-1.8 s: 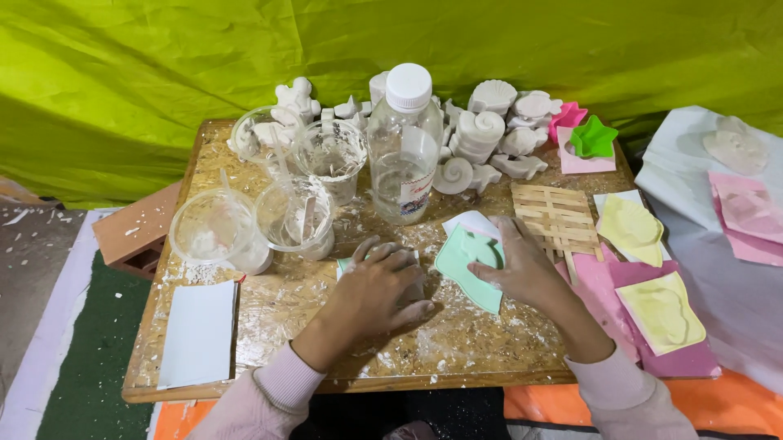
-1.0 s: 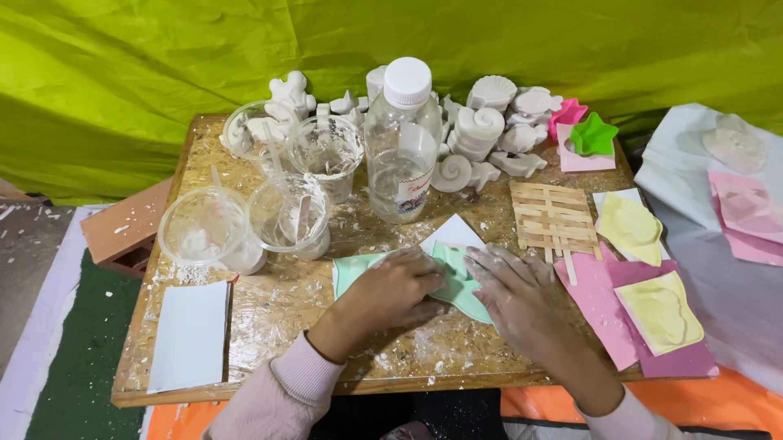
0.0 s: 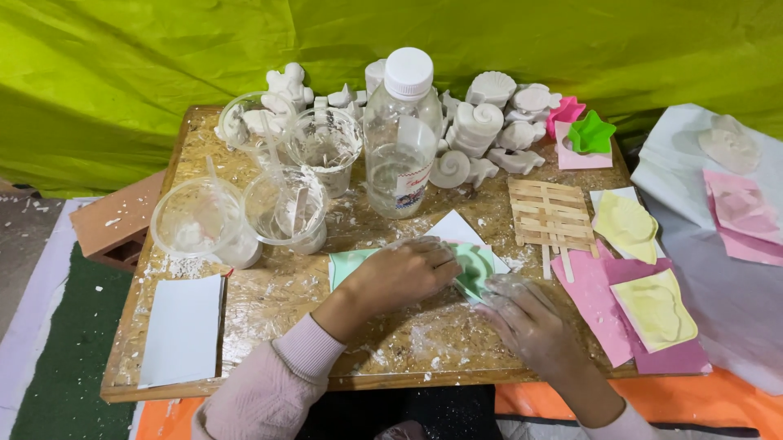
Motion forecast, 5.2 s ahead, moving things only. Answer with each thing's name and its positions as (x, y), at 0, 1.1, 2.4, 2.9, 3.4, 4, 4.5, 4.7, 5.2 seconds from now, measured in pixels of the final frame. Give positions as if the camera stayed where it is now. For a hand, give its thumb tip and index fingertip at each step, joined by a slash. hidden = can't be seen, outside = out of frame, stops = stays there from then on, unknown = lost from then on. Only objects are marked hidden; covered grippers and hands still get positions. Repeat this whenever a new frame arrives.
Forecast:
mint green seahorse mold: (473, 270) (475, 266) (476, 265) (468, 261) (456, 265) (451, 272) stops
left hand: (427, 273)/(458, 263) (431, 264)/(460, 264) (444, 265)/(457, 267) (430, 259)/(447, 258) (411, 249)/(427, 246) (413, 249)/(424, 246) (429, 250)/(417, 240) (419, 241)/(420, 238) (420, 243)/(417, 230)
right hand: (478, 311)/(483, 293) (484, 300)/(489, 287) (488, 277)/(492, 283) (473, 289)/(480, 275) (462, 298)/(463, 277) (458, 303)/(456, 283) (457, 307)/(454, 283) (456, 307)/(454, 267) (458, 304)/(455, 256)

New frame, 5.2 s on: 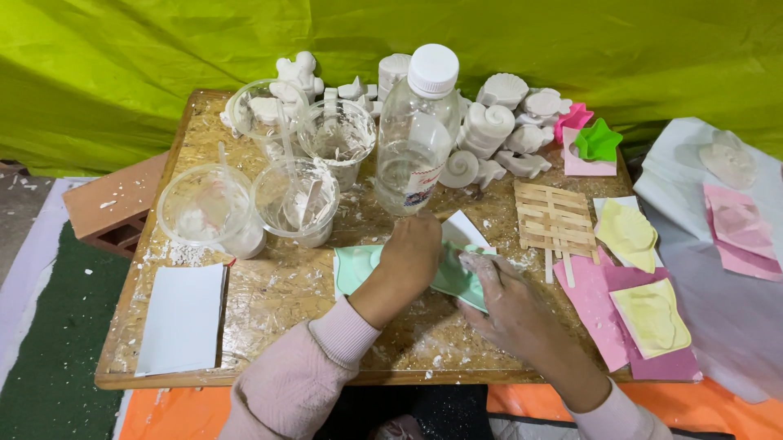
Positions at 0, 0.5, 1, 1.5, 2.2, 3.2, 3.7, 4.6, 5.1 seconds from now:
mint green seahorse mold: (458, 274) (455, 272) (459, 276) (469, 283) (464, 263) (466, 278) (466, 274) (478, 279) (478, 282)
left hand: (426, 240)/(423, 227) (445, 245)/(430, 249) (453, 242)/(442, 244) (461, 243)/(454, 243) (436, 248)/(450, 244) (469, 238)/(460, 241) (468, 253)/(464, 233) (482, 269)/(473, 239) (484, 270)/(475, 241)
right hand: (464, 304)/(463, 256) (461, 300)/(473, 265) (461, 302)/(469, 263) (445, 321)/(469, 271) (458, 285)/(468, 254) (472, 300)/(472, 274) (484, 308)/(474, 272) (502, 268)/(506, 283) (501, 281)/(513, 279)

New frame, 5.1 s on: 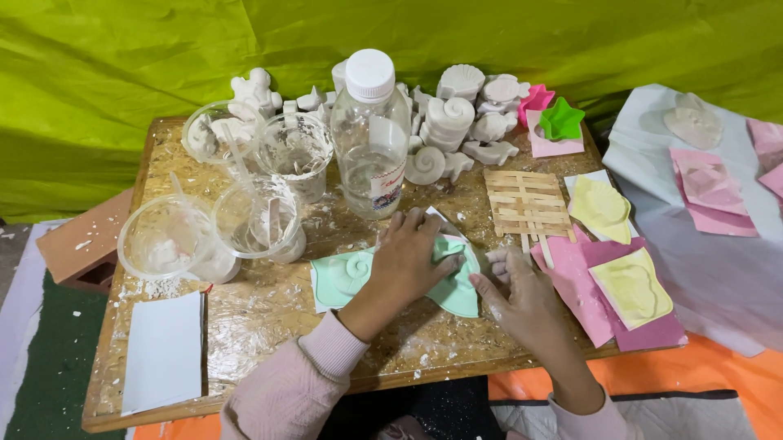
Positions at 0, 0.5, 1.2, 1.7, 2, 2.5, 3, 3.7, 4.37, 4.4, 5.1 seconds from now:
mint green seahorse mold: (454, 276) (455, 279) (452, 277) (447, 276) (447, 279) (449, 291) (451, 291) (453, 296) stops
white plaster seahorse figure: hidden hidden hidden hidden hidden (465, 264) (463, 250) (445, 254) stops
left hand: (458, 264)/(447, 236) (460, 280)/(442, 236) (447, 279)/(440, 238) (450, 280)/(445, 240) (450, 280)/(443, 241) (425, 270)/(448, 245) (438, 263)/(440, 257) (426, 292)/(429, 295) (436, 289)/(452, 292) (436, 288)/(453, 292) (443, 283)/(452, 284)
right hand: (474, 273)/(488, 269) (477, 288)/(484, 297) (482, 264)/(484, 273) (451, 294)/(475, 272) (465, 289)/(469, 267) (478, 290)/(479, 280) (494, 279)/(467, 270) (496, 282)/(461, 269) (487, 281)/(464, 269) (488, 280)/(464, 268) (481, 282)/(463, 270)

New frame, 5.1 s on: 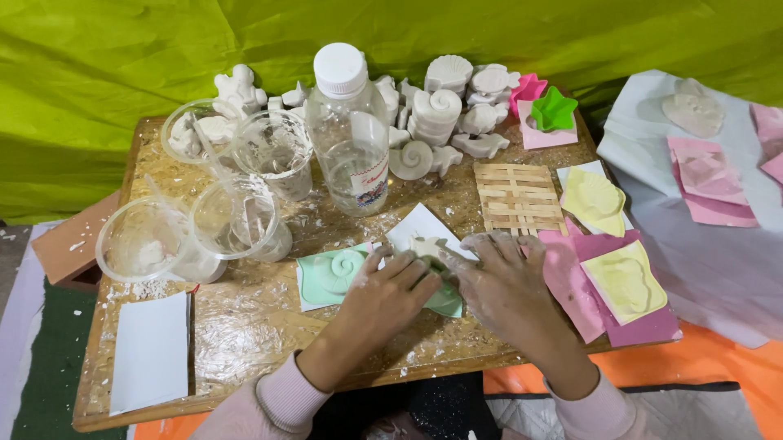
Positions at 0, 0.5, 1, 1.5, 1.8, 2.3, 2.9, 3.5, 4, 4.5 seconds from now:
mint green seahorse mold: (442, 295) (422, 303) (447, 315) (542, 255) (551, 263) stops
white plaster seahorse figure: (428, 248) (429, 253) (431, 259) (431, 259) (431, 259) (431, 261) (447, 262) (451, 247) (439, 247) (441, 258)
white paper card: (427, 238) (427, 238) (427, 238) (427, 238) (427, 238) (430, 258) (457, 259) (459, 256) (448, 250) (443, 266)
left hand: (425, 280)/(434, 281) (410, 321)/(423, 304) (447, 324)/(429, 290) (407, 286)/(399, 237) (408, 307)/(401, 291) (433, 318)/(414, 282) (434, 316)/(422, 281) (421, 264)/(392, 235) (428, 269)/(387, 206) (430, 271)/(399, 218)
right hand: (464, 278)/(446, 266) (460, 284)/(442, 255) (475, 304)/(482, 298) (561, 257)/(601, 223) (470, 239)/(462, 229) (450, 235)/(454, 252) (475, 254)/(473, 232) (466, 285)/(475, 248) (477, 282)/(493, 238) (451, 288)/(478, 247)

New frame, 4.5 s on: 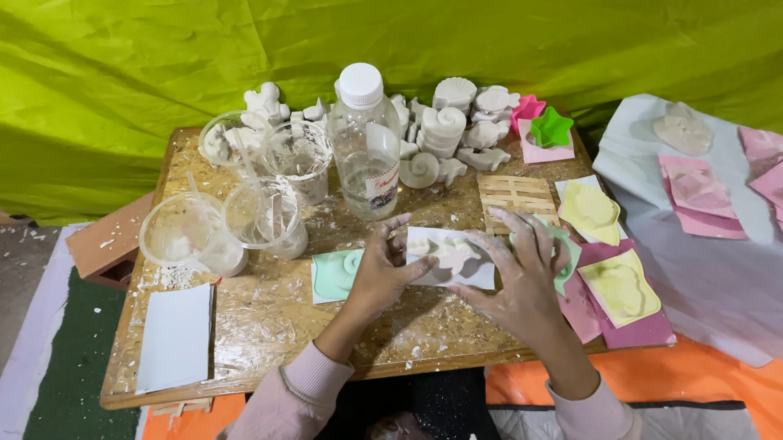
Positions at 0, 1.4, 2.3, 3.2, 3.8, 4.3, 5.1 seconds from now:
white plaster seahorse figure: (448, 253) (449, 260) (449, 269) (446, 252) (458, 238) (472, 152) (452, 181)
white paper card: (450, 258) (448, 275) (455, 272) stops
left hand: (438, 262)/(410, 217) (402, 238)/(426, 221) (419, 268)/(441, 253) (437, 266)/(420, 220) (423, 248)/(406, 215) (413, 240)/(404, 216) (408, 226)/(399, 202)
right hand: (457, 281)/(482, 245) (436, 287)/(457, 253) (448, 296)/(469, 268) (443, 272)/(473, 252) (468, 251)/(496, 239) (468, 168)/(488, 141) (455, 199)/(466, 171)

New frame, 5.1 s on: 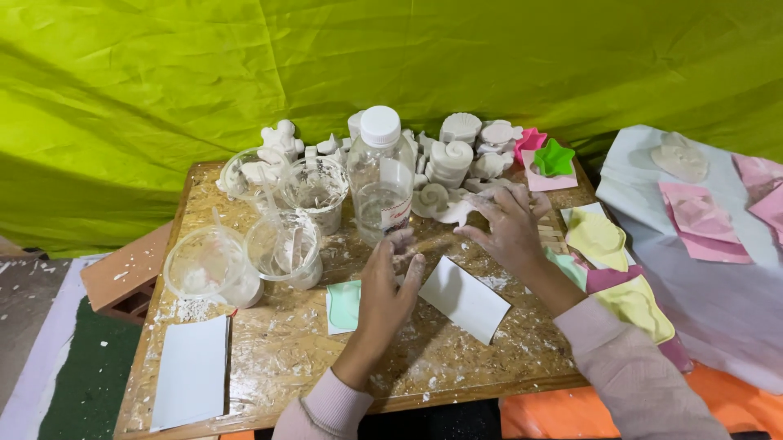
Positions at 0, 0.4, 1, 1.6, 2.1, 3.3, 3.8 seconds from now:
white plaster seahorse figure: (459, 211) (446, 217) (461, 223) (495, 209) (477, 210) stops
left hand: (419, 256)/(410, 233) (415, 250)/(384, 235) (415, 257)/(401, 242) (418, 263)/(409, 247) (422, 268)/(412, 250) (423, 275)/(413, 255) (421, 287)/(412, 260)
right hand: (462, 229)/(471, 201) (455, 235)/(462, 206) (466, 240)/(477, 212) (503, 227)/(510, 193) (484, 227)/(489, 196) (489, 248)/(513, 196) (496, 250)/(522, 210)

